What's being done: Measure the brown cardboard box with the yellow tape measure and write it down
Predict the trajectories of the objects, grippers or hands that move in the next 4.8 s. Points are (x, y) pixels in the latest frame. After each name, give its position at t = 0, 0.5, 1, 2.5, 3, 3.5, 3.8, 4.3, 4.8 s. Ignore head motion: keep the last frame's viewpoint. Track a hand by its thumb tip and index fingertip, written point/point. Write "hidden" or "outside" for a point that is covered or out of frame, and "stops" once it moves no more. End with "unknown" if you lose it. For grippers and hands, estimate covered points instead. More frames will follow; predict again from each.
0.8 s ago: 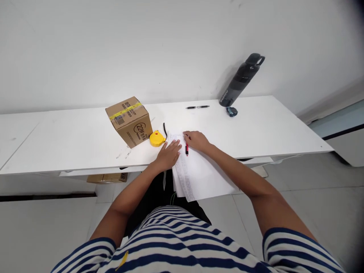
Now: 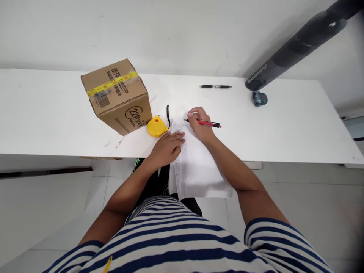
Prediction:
yellow tape measure: (156, 127) (156, 127) (156, 127) (156, 127) (151, 128) (155, 139) (147, 145) (139, 151) (157, 154)
red pen: (206, 123) (204, 120) (204, 119) (204, 119) (189, 130) (187, 136) (184, 142) stops
stack of white paper: (199, 163) (199, 163) (199, 163) (199, 163) (191, 166) (192, 168) (201, 183) (197, 176) hidden
left hand: (179, 146)/(186, 142) (179, 146)/(186, 142) (179, 146)/(186, 142) (178, 147)/(184, 143) (168, 143)/(166, 132) (158, 146)/(158, 138) (142, 149)/(140, 143) (108, 155)/(127, 146) (138, 179)/(147, 151)
right hand: (190, 112)/(188, 117) (183, 117)/(189, 127) (184, 118)/(189, 127) (187, 119)/(192, 127) (179, 122)/(178, 119) (185, 132)/(181, 119) (173, 158)/(173, 140) (169, 147)/(171, 134) (178, 159)/(162, 133)

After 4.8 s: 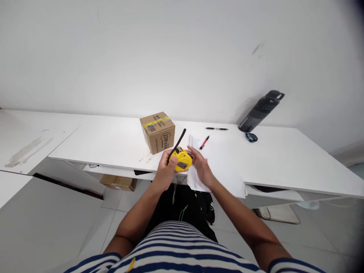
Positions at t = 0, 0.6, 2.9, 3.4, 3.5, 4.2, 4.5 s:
brown cardboard box: (158, 132) (160, 129) (164, 149) stops
yellow tape measure: (181, 160) (206, 153) (194, 134) (194, 134) (194, 134) (192, 150) (164, 156)
left hand: (177, 157)/(178, 152) (166, 138)/(162, 122) unknown
right hand: (197, 158)/(185, 146) (197, 158)/(213, 145) (191, 140)/(193, 128) (191, 141)/(194, 128) (191, 141)/(194, 128) (183, 159)/(185, 148) (162, 155)/(156, 149)

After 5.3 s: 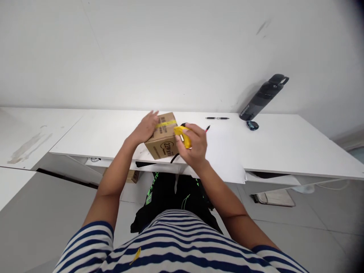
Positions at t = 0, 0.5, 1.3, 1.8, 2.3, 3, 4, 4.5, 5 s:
yellow tape measure: (183, 136) (166, 122) (195, 126) (189, 131) (190, 131) (189, 129) (185, 130) stops
left hand: (156, 116)/(158, 114) (140, 137)/(138, 132) (140, 123)/(135, 133) (150, 130)/(150, 137) (149, 131)/(150, 137) (149, 129)/(152, 133) stops
right hand: (177, 139)/(182, 129) (163, 124)/(170, 113) (189, 130)/(186, 120) (187, 135)/(183, 128) (187, 136)/(183, 127) (211, 132)/(206, 130) (202, 125)/(205, 129) stops

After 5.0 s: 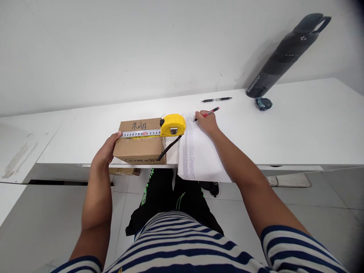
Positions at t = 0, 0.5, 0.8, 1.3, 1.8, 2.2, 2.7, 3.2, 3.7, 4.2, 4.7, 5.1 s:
brown cardboard box: (140, 141) (139, 141) (140, 141) (140, 145) (143, 149) (137, 151) (117, 161) stops
yellow tape measure: (173, 126) (173, 125) (173, 125) (174, 127) (178, 129) (171, 129) (154, 191) (160, 198) (137, 191) (142, 199) (148, 176) (145, 164)
red pen: (208, 114) (208, 114) (208, 113) (208, 114) (195, 124) (180, 137) stops
left hand: (121, 130)/(130, 134) (121, 130)/(130, 135) (121, 130)/(131, 134) (121, 133)/(131, 137) (123, 136)/(133, 140) (118, 138)/(124, 144) (128, 190)/(142, 175) (151, 180)/(166, 179) (142, 114)/(133, 115) (138, 174)/(130, 178) (150, 119)/(141, 122) (153, 121)/(144, 126)
right hand: (195, 113)/(201, 119) (195, 114)/(202, 120) (195, 114)/(202, 119) (197, 115)/(200, 121) (189, 123)/(190, 118) (176, 137)/(181, 114) (165, 192)/(157, 194) (167, 201)/(162, 203) (137, 190)/(141, 184) (137, 193)/(154, 177) (132, 191)/(146, 163) (130, 184)/(144, 152)

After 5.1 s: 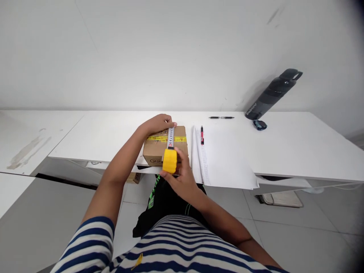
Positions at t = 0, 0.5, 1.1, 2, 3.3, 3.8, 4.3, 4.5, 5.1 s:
brown cardboard box: (163, 145) (163, 145) (163, 145) (163, 145) (168, 148) (172, 152) (166, 145) (163, 149) (163, 149)
yellow tape measure: (170, 160) (173, 164) (173, 166) (197, 131) (198, 131) (192, 124) (179, 124) (173, 124) (176, 133)
left hand: (177, 125)/(168, 128) (178, 127)/(168, 130) (178, 125)/(169, 128) (146, 139)/(137, 145) (151, 141)/(144, 138) (155, 153)/(147, 137) (147, 155)/(144, 151) (138, 150)/(139, 147) (162, 134)/(153, 142)
right hand: (161, 174)/(174, 147) (161, 180)/(174, 152) (162, 179)/(175, 153) (203, 130)/(196, 125) (205, 138)/(198, 121) (195, 127)/(195, 122) (181, 123)/(183, 125) (170, 131)/(179, 120) (177, 145)/(182, 124)

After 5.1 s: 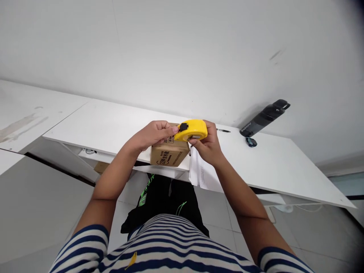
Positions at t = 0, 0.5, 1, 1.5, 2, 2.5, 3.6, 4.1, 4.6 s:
brown cardboard box: (169, 149) (169, 149) (170, 143) (169, 141) (171, 139) (171, 138) (171, 139) (171, 139) (169, 144)
red pen: (203, 146) (203, 146) (203, 146) (205, 127) (216, 138) (217, 138) (218, 138) (221, 139) (219, 143)
left hand: (180, 128)/(167, 136) (160, 129)/(152, 128) (159, 128)/(152, 128) (158, 126)/(150, 127) (161, 125)/(152, 127) (161, 125)/(152, 127) (160, 126)/(152, 128) (161, 126)/(152, 128) (159, 128)/(150, 134)
right hand: (190, 141)/(196, 124) (197, 135)/(197, 124) (211, 130)/(207, 123) (207, 134)/(207, 134) (209, 133)/(208, 139) (207, 135)/(209, 141) (209, 135)/(211, 142) (210, 135)/(213, 142) (210, 137)/(208, 140)

